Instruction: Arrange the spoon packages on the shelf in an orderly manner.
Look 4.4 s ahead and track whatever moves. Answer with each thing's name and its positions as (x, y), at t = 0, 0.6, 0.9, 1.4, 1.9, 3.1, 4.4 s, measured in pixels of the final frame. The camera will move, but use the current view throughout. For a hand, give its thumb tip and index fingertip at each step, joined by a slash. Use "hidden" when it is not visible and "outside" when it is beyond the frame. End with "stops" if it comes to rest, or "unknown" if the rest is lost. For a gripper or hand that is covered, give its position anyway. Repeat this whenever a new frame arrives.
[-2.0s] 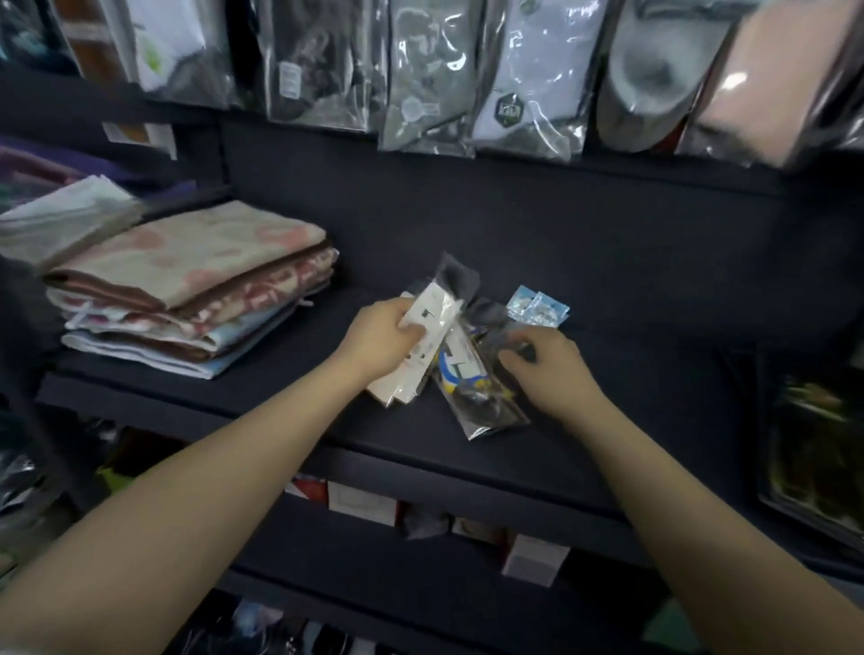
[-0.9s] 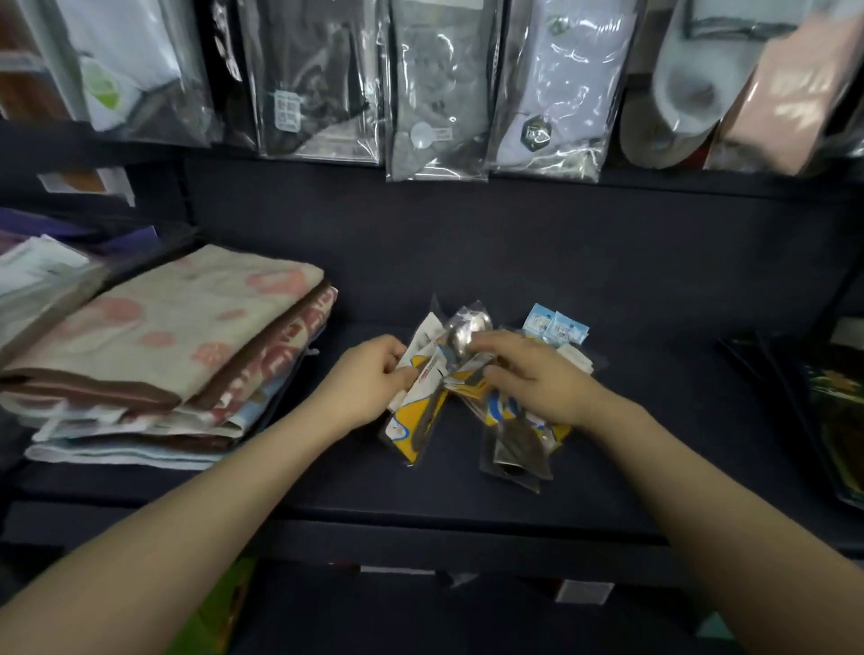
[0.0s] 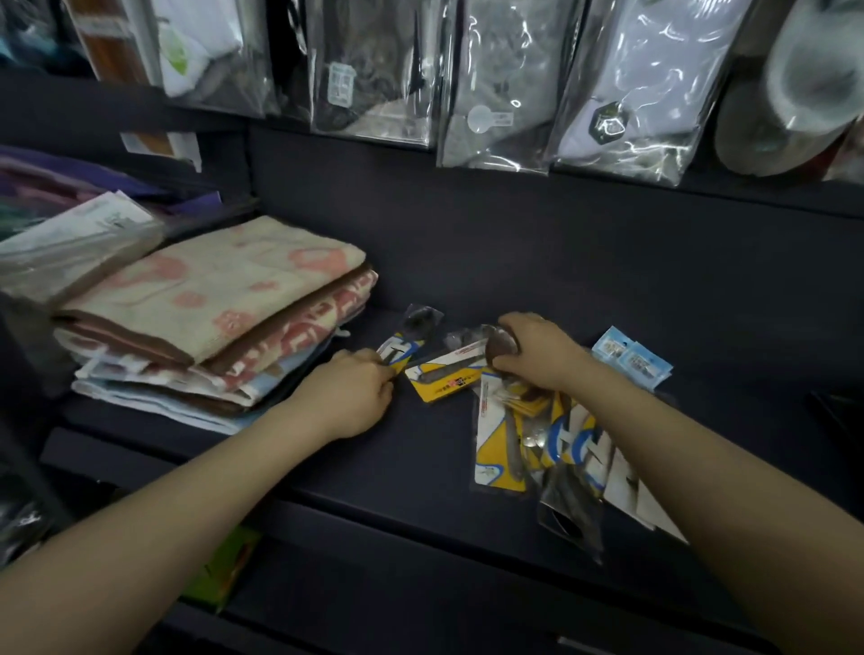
yellow-card spoon package: (396, 351) (402, 340) (403, 347) (377, 318) stops
yellow-card spoon package: (455, 367) (492, 398) (474, 439) (397, 368) (396, 354) hidden (407, 324)
yellow-card spoon package: hidden hidden hidden hidden hidden (523, 283) (426, 361)
left hand: (392, 382)/(397, 369) (447, 368)/(473, 354) (396, 389)/(406, 365) (374, 382)/(389, 352) (392, 394)/(396, 358) (483, 319)/(475, 304) (420, 412)/(427, 366)
right hand: (492, 357)/(497, 318) (530, 311)/(524, 314) (445, 336)/(439, 341) (429, 299)/(427, 303) (448, 306)/(446, 305) (570, 213)/(575, 214) (508, 245)/(505, 249)

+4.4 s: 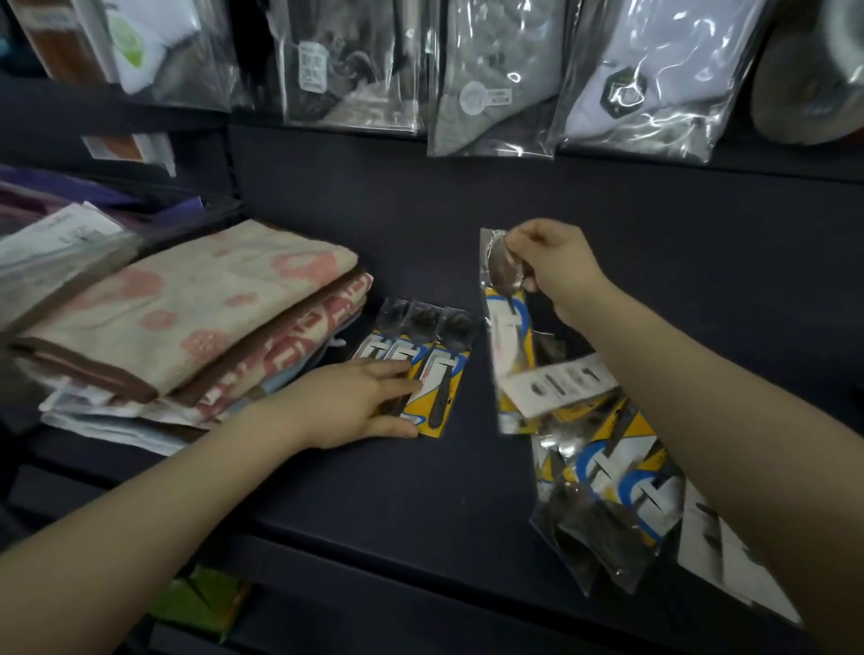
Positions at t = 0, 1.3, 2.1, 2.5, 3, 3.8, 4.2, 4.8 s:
yellow-card spoon package: (509, 331) (469, 381) (459, 379) (449, 384) stops
yellow-card spoon package: hidden hidden hidden hidden (625, 243) (457, 348) (476, 380) (418, 331)
yellow-card spoon package: (560, 386) (560, 386) (560, 386) (515, 389) (616, 317) (506, 451) (498, 450) (516, 428)
yellow-card spoon package: hidden hidden hidden hidden hidden hidden (541, 432) (541, 402)
left hand: (420, 435)/(430, 376) (408, 433)/(391, 411) (447, 433)/(434, 363) (519, 351)/(523, 308) (584, 261)/(580, 226) (453, 351)/(472, 347) (448, 370)/(486, 361) (437, 328)/(418, 329)
right hand: (512, 239)/(510, 244) (487, 311)/(473, 310) (503, 340)/(487, 324) (540, 386)/(533, 390) (607, 247)/(616, 233) (552, 422)/(557, 421) (576, 398)/(552, 403) (535, 356)/(547, 337)

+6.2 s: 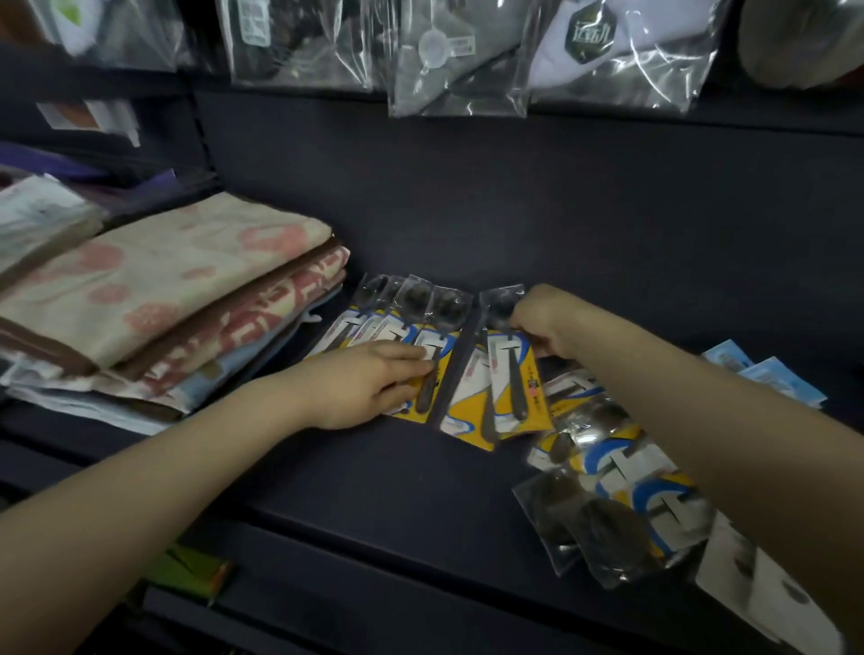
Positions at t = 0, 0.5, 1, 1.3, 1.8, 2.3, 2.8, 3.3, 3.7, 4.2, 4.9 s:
yellow-card spoon package: (474, 385) (474, 385) (474, 385) (424, 379) (439, 374) (463, 353) stops
yellow-card spoon package: (513, 365) (482, 328) (475, 377) (475, 377) (475, 377) (492, 370) (502, 358) stops
yellow-card spoon package: (570, 386) (570, 386) (570, 386) (570, 386) (570, 386) (570, 386) (570, 386) (570, 386) (565, 371) (608, 302) (537, 378)
left hand: (420, 390)/(436, 357) (399, 406)/(423, 350) (377, 419)/(382, 322) (362, 415)/(393, 346) (385, 409)/(398, 342) (419, 422)/(438, 363) (427, 413)/(449, 363) (450, 424)/(456, 349) (495, 434)/(497, 373) (498, 432)/(501, 374) (523, 451)/(528, 380)
right hand: (512, 324)/(509, 321) (479, 288)/(479, 292) (442, 291)/(451, 252) (389, 372)/(407, 310) (417, 389)/(412, 322) (485, 320)/(504, 331) (525, 322)/(525, 324) (522, 317)/(541, 310) (607, 351)/(639, 343) (692, 214)/(681, 210) (594, 286)/(588, 289)

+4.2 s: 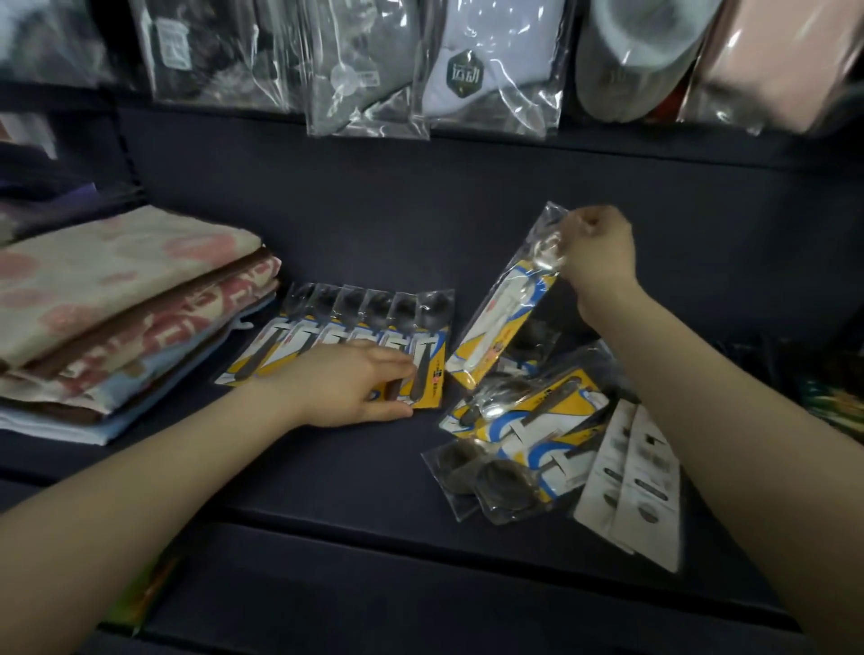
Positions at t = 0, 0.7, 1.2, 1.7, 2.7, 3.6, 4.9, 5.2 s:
yellow-card spoon package: (510, 297) (450, 364) (463, 363) (463, 363) hidden hidden hidden hidden
large yellow-card spoon package: (520, 362) (520, 362) (526, 339) (526, 239) (162, 416) (209, 391) stops
blue-tab clear spoon package: hidden hidden hidden hidden hidden hidden (517, 358) (584, 344)
blue-tab clear spoon package: hidden hidden hidden hidden hidden hidden (459, 361) (483, 388)
blue-tab clear spoon package: hidden hidden hidden hidden hidden hidden (464, 358) (487, 388)
blue-tab clear spoon package: hidden hidden hidden hidden hidden hidden (469, 354) (489, 384)
left hand: (412, 410)/(423, 366) (439, 428)/(446, 370) (462, 419)/(465, 377) (442, 327)/(441, 315) (164, 483)/(228, 422) (573, 395)/(569, 364) (455, 371)/(447, 400) (481, 374)/(479, 372)
right hand: (569, 221)/(561, 219) (503, 286)/(500, 290) (526, 308)/(541, 315) (592, 186)/(576, 191) (311, 360)/(309, 346) (569, 458)/(549, 442) (521, 301)/(523, 303) (623, 292)/(626, 289)

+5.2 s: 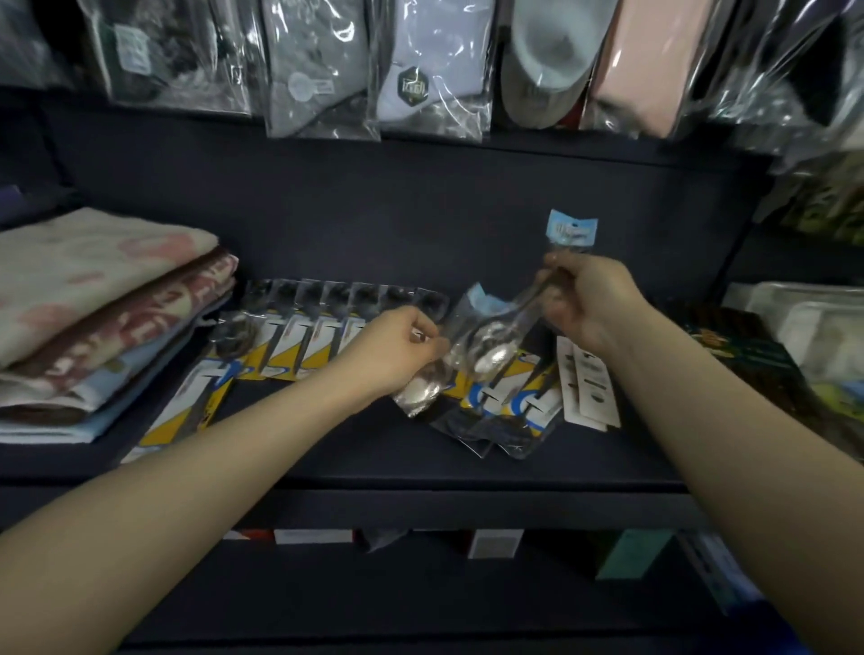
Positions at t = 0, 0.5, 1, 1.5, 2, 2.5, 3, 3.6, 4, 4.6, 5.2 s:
blue-tab clear spoon package: (527, 304) (325, 368) (236, 387) (231, 409) (244, 426) (201, 436) (204, 420) stops
blue-tab clear spoon package: (448, 351) hidden hidden hidden hidden hidden (436, 366) (421, 305) (239, 382) (220, 445) (175, 421)
blue-tab clear spoon package: (452, 351) hidden hidden hidden hidden hidden (452, 363) (423, 305) (273, 379) (272, 435) (236, 451)
blue-tab clear spoon package: (452, 348) (437, 348) (422, 348) stops
left hand: (447, 339)/(444, 339) (314, 290)/(350, 317) (253, 361)/(259, 352) (207, 402)/(225, 380) (178, 452)/(228, 403) (238, 409)/(254, 365) (366, 381)/(369, 366) (391, 340)/(392, 281) (298, 339)/(324, 336) (255, 393)/(263, 395) (216, 442)/(249, 402)
right hand: (551, 263)/(554, 260) (320, 327)/(291, 310) (281, 340)/(249, 306) (292, 314)/(281, 312) (290, 315)/(294, 323) (335, 329)/(327, 326) (435, 384)/(424, 361) (410, 239)/(419, 246) (309, 254)/(327, 232) (328, 326)/(319, 336) (336, 302)/(318, 304)

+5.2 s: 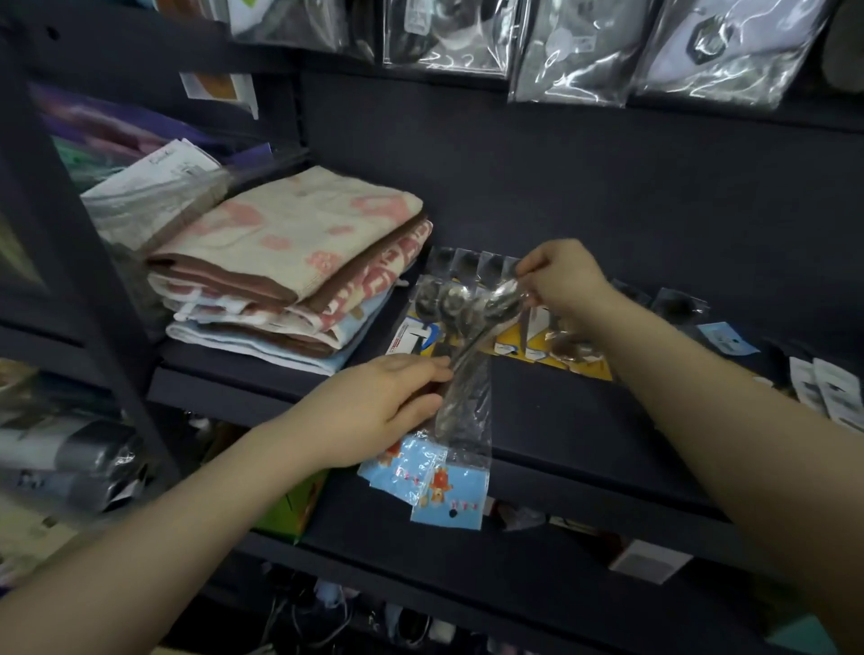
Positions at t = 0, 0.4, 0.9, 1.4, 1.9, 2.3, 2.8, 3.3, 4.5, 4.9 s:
blue-tab clear spoon package: (452, 378) (460, 358) (470, 393) (454, 385) (462, 393) (462, 393) (454, 389) stops
blue-tab clear spoon package: (466, 412) (466, 412) (498, 401) (494, 402) (499, 399) (506, 402) (509, 408) (512, 406) (567, 417) (567, 417)
blue-tab clear spoon package: (655, 344) (655, 344) (655, 344) (655, 344) (655, 344) (655, 344) (655, 344) (655, 344) (697, 316) outside
left hand: (447, 401)/(459, 367) (460, 380)/(462, 321) (491, 430)/(478, 360) (463, 417)/(467, 349) (470, 423)/(467, 338) (475, 410)/(467, 338) (435, 407)/(462, 349) (440, 384)/(459, 339) (630, 357)/(612, 311) (771, 348)/(759, 324)
right hand: (532, 280)/(517, 279) (520, 268)/(512, 270) (498, 295)/(490, 294) (479, 292)/(475, 288) (509, 303)/(505, 298) (510, 295)/(504, 300) (467, 293)/(467, 294) (490, 297)/(498, 296) (656, 312)/(632, 311) (766, 278)/(769, 255)

